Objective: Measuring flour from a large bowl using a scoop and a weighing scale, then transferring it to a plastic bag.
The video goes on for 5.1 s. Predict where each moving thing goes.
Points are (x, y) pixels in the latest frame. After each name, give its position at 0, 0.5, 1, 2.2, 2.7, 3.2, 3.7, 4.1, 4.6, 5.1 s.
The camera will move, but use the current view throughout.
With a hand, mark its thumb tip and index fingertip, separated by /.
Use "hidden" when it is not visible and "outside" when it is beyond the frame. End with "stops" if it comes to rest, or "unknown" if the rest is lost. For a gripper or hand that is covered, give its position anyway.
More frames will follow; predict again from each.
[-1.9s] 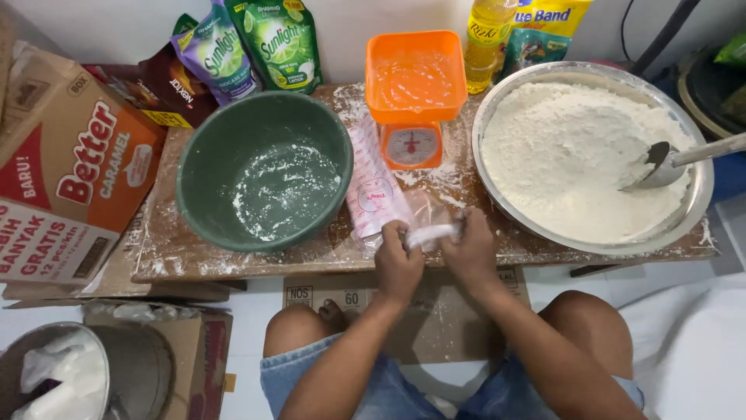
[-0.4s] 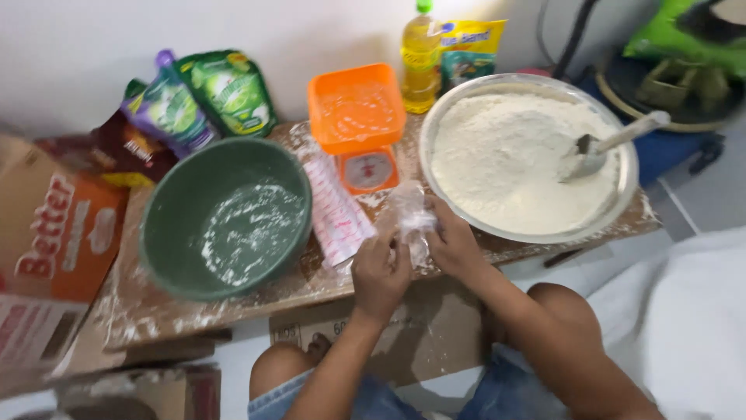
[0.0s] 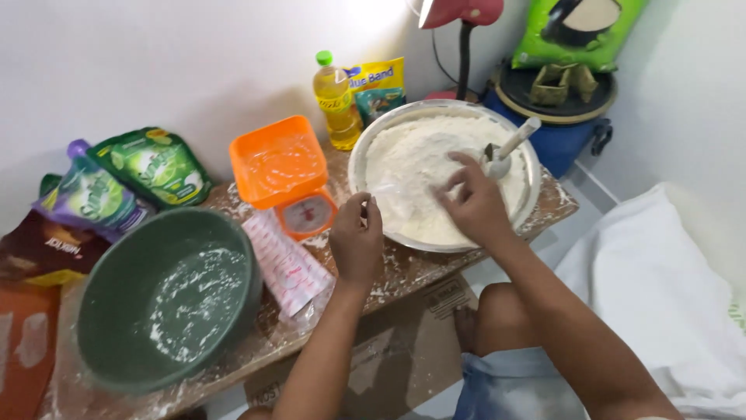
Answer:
small clear plastic bag: (389, 196) (403, 186) (399, 185) (401, 190) (402, 191) (390, 188) (397, 187) (399, 187) (389, 180) (389, 177)
metal flour scoop: (504, 153) (504, 153) (519, 145) (469, 178) (425, 181) (408, 171) (451, 181) (437, 197) stops
left hand: (370, 200)/(368, 196) (384, 182)/(381, 180) (376, 182)/(375, 178) (380, 185)/(380, 183) (391, 186)/(392, 186) (374, 183)/(376, 183) (376, 182)/(377, 182) (380, 180)/(384, 181) (386, 177)/(365, 178) (372, 178)/(361, 179)
right hand: (436, 194)/(449, 155) (499, 152)/(547, 139) (532, 133)/(539, 140) (498, 167)/(492, 174) (429, 171)/(434, 178) (407, 159)/(419, 170) (448, 176)/(458, 191) (446, 166)/(460, 143) (398, 162)/(402, 162) (397, 160)/(402, 154)

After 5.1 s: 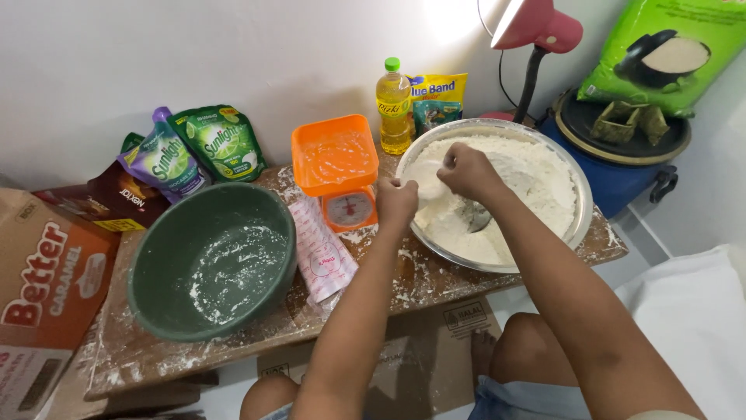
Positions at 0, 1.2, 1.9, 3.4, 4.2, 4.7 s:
small clear plastic bag: (429, 187) (328, 129) (325, 147) (327, 161) stops
left hand: (412, 185)/(401, 184) (300, 110)/(298, 116) (302, 141)/(297, 142) (291, 179)/(289, 178) (287, 190)/(286, 182) (292, 188)/(289, 178)
right hand: (440, 172)/(446, 167) (342, 105)/(350, 108) (339, 133)/(348, 135) (361, 167)/(366, 157) (369, 169)/(369, 156) (369, 170)/(367, 156)

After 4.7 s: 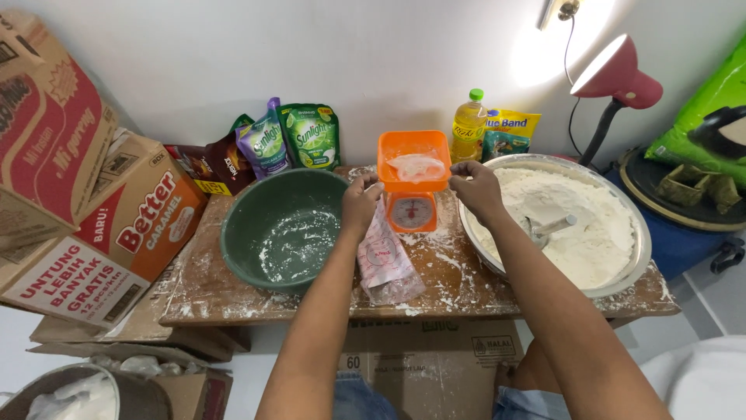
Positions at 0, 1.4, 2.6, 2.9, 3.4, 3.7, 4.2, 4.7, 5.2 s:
small clear plastic bag: (415, 167) (419, 170) (493, 170) (511, 215) (498, 226) (493, 221) (489, 217) stops
left hand: (382, 183)/(379, 176) (406, 175)/(398, 164) (487, 176)/(483, 152) (501, 201)/(489, 214) (491, 211)/(488, 225) (498, 239)/(482, 218) (480, 219)/(474, 220) (480, 218)/(472, 216) (476, 210)/(471, 210)
right hand: (452, 181)/(451, 170) (436, 172)/(446, 159) (508, 155)/(504, 144) (515, 191)/(509, 181) (510, 218)/(506, 214) (512, 207)/(502, 207) (493, 224)/(506, 203) (496, 222)/(505, 222) (540, 231)/(567, 237)

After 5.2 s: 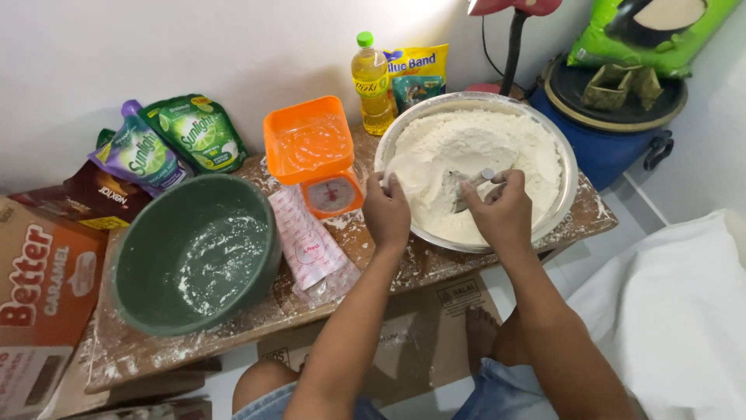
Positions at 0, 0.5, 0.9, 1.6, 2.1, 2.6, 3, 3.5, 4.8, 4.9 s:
small clear plastic bag: (410, 178) (413, 184) (413, 183) (414, 185) (414, 185) (404, 181) (410, 175) (410, 178) (411, 162) (410, 162)
metal flour scoop: (471, 188) (481, 189) (487, 188) (505, 182) (479, 172) (418, 158) (461, 152) (465, 191) (455, 195) (455, 195)
left hand: (392, 177)/(389, 177) (402, 184)/(381, 181) (395, 187)/(384, 184) (398, 192)/(393, 184) (401, 202)/(396, 183) (404, 202)/(397, 180) (404, 200)/(395, 179) (401, 198)/(394, 180) (393, 176)/(383, 167) (393, 176)/(385, 165)
right hand: (464, 185)/(495, 183) (495, 182)/(494, 193) (514, 183)/(511, 190) (536, 175)/(529, 181) (509, 160)/(501, 167) (419, 144)/(429, 152) (485, 136)/(484, 143) (465, 188)/(468, 189) (423, 136)/(425, 139) (426, 144)/(426, 146)

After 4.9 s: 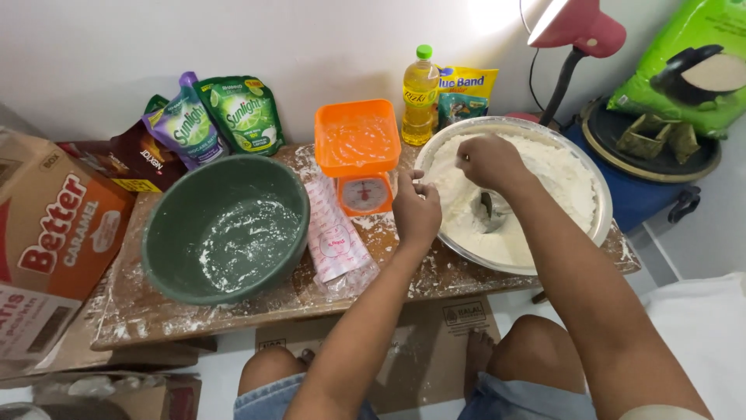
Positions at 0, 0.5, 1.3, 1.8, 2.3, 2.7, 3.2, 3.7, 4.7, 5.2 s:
small clear plastic bag: (445, 176) (456, 177) (455, 174) (458, 168) (461, 168) (454, 127) (360, 110) (358, 132) (355, 142) (357, 142)
left hand: (428, 187)/(422, 176) (439, 171)/(435, 160) (432, 168)/(422, 164) (432, 147)/(434, 149) (438, 149)/(436, 148) (426, 116)/(421, 111) (329, 88)/(326, 86) (324, 128)/(331, 127) (331, 143)/(331, 145) (331, 145)/(331, 147)
right hand: (462, 161)/(462, 164) (471, 168)/(467, 164) (474, 158)/(476, 161) (476, 153)/(479, 154) (482, 160)/(483, 165) (484, 105)/(482, 107) (384, 81)/(388, 83) (378, 127)/(388, 127) (375, 141)/(383, 139) (375, 142)/(385, 140)

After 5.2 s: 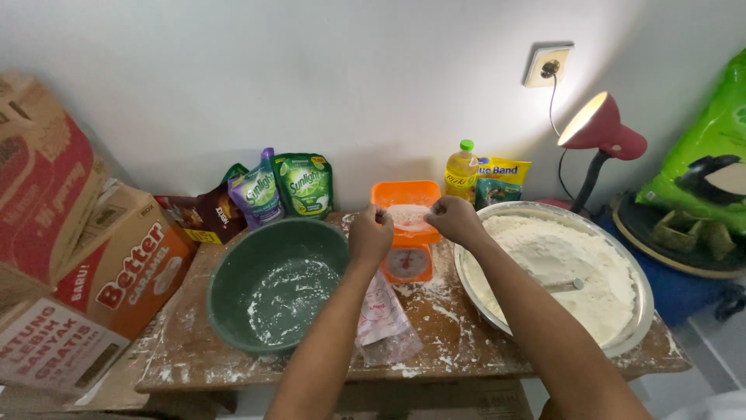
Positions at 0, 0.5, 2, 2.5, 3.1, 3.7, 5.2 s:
left hand: (387, 218)/(386, 219) (386, 217)/(386, 218) (362, 268)/(366, 262) (360, 270)/(366, 264) (354, 272)/(362, 268) stops
right hand: (424, 218)/(432, 216) (427, 217)/(433, 218) (457, 263)/(445, 251) (455, 267)/(443, 259) (450, 271)/(440, 263) stops

